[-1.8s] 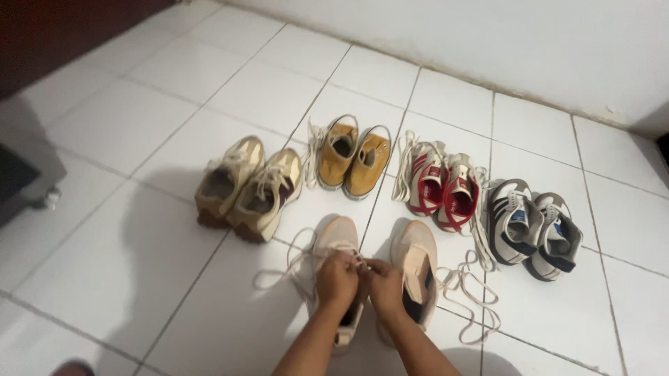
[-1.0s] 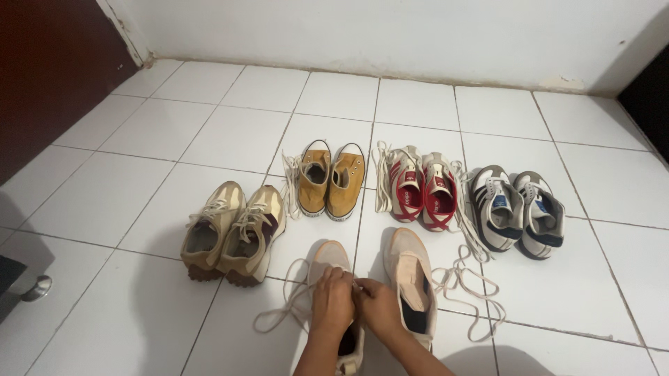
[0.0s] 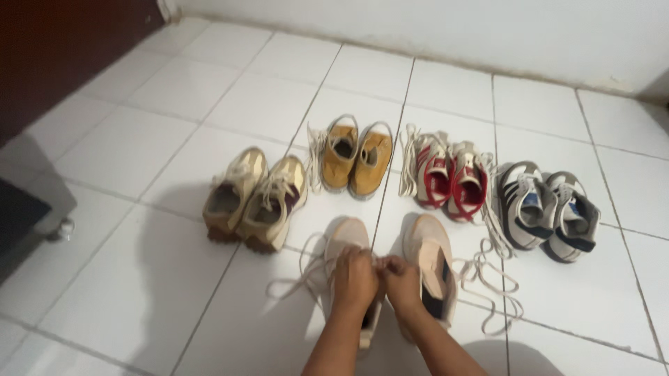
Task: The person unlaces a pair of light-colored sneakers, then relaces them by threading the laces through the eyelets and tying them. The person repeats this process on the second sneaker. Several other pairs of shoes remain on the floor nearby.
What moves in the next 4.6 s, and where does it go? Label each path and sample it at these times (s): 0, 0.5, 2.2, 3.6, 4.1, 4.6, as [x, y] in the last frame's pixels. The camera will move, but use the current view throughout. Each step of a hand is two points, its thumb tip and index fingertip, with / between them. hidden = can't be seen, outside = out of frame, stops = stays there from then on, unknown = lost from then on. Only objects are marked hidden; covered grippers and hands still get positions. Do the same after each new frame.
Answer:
pale pink sneaker: [350, 277] [346, 281] [347, 277] outside outside outside
pale pink shoelace: [311, 269] [308, 272] [405, 289] outside hidden hidden
left hand: [376, 260]/[370, 259] [366, 261]/[365, 262] [342, 293]/[319, 271] outside outside outside
right hand: [379, 266]/[376, 264] [384, 268]/[370, 265] [559, 197]/[550, 188] outside unknown

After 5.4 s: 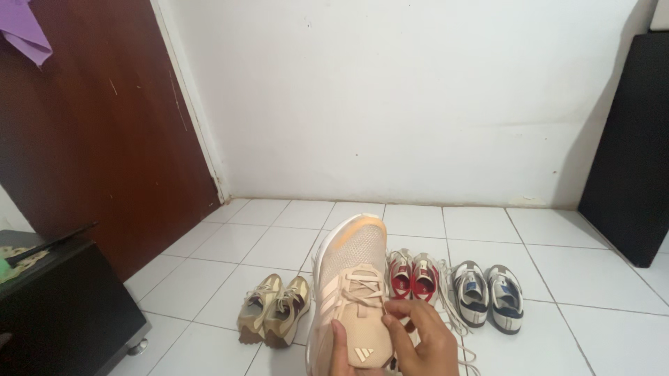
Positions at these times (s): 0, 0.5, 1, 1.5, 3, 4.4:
pale pink shoelace: [364, 289] [360, 292] [369, 291] [362, 294] [348, 291] [356, 301]
left hand: [330, 325]/[367, 301] [321, 324]/[350, 306] [337, 327]/[366, 311] [344, 326]/[371, 310] [343, 334]/[347, 318] [344, 328]/[352, 313]
right hand: [388, 320]/[391, 305] [391, 324]/[386, 309] [385, 317]/[387, 308] [372, 322]/[386, 312] [379, 315]/[376, 299] [383, 312]/[382, 322]

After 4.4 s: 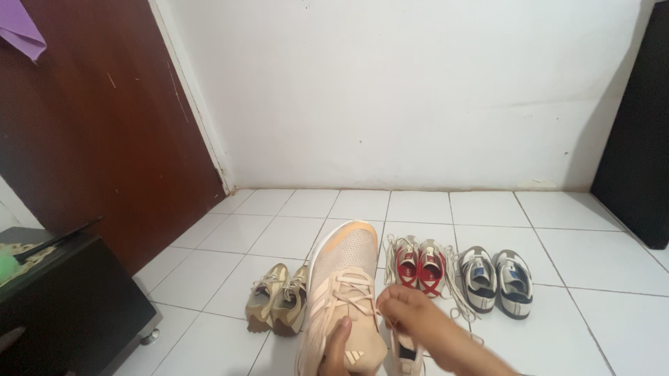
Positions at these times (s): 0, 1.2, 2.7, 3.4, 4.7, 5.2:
pale pink sneaker: [343, 300] [333, 321] [326, 318] [334, 324] stops
pale pink shoelace: [354, 292] [349, 295] [342, 314] [344, 314] [342, 319] [350, 338]
left hand: [344, 320]/[352, 305] [334, 317]/[347, 304] [341, 312]/[340, 315] [347, 323]/[343, 324] [344, 333]/[344, 337] [344, 325]/[343, 339]
right hand: [382, 303]/[381, 313] [370, 299]/[367, 296] [346, 311]/[346, 306] [350, 326]/[348, 323] [348, 327]/[349, 325] [358, 340]/[362, 342]

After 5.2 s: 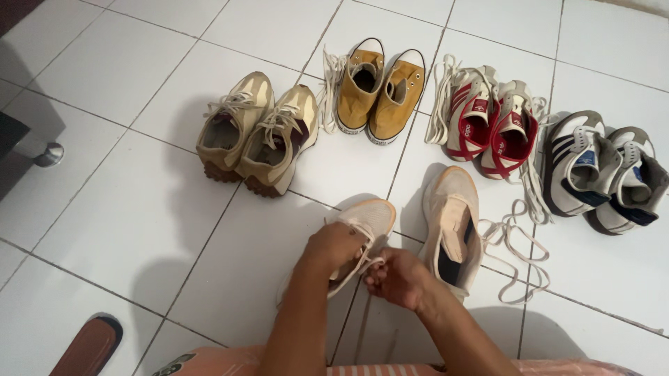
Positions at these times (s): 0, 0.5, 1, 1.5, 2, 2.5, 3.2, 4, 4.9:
pale pink sneaker: [345, 247] [342, 251] [359, 247] [351, 243] [342, 261] [342, 261] [331, 246] [316, 252] [325, 243]
pale pink shoelace: [366, 256] [357, 241] [363, 221] [372, 219] [370, 248] outside [316, 241] [320, 226] [325, 228]
left hand: [362, 239]/[354, 253] [324, 242]/[315, 231] [346, 242]/[326, 217] [339, 227]/[329, 227] [288, 145]/[291, 165] unknown
right hand: [377, 256]/[385, 265] [392, 270]/[386, 281] [403, 247]/[404, 249] [478, 204]/[472, 199] outside/[657, 88] unknown

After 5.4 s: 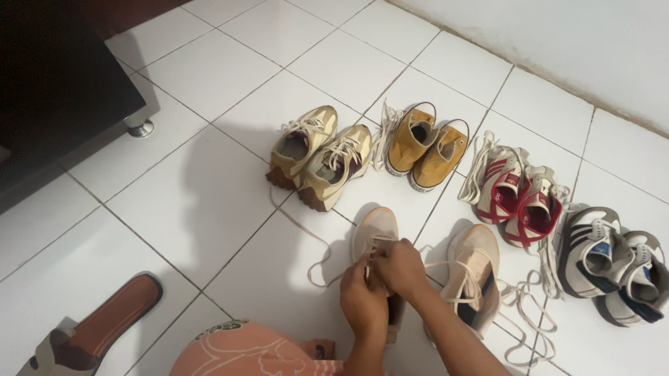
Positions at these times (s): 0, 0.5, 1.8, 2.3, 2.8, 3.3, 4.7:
pale pink sneaker: [378, 266] [381, 275] [395, 272] [394, 270] [398, 269] [397, 270] [389, 267]
pale pink shoelace: [374, 251] [377, 254] [382, 260] [369, 245] [385, 234] [452, 225] [338, 268]
left hand: [373, 271]/[367, 260] [365, 265]/[366, 261] [237, 169]/[231, 184] [370, 253]/[370, 250] [354, 192]/[364, 192] [308, 72]/[330, 130] [411, 260]/[410, 259]
right hand: [374, 260]/[377, 259] [376, 263]/[375, 261] [412, 263]/[438, 245] [412, 263]/[433, 244] [414, 265]/[432, 247] [412, 268]/[424, 258] [422, 269]/[416, 269]

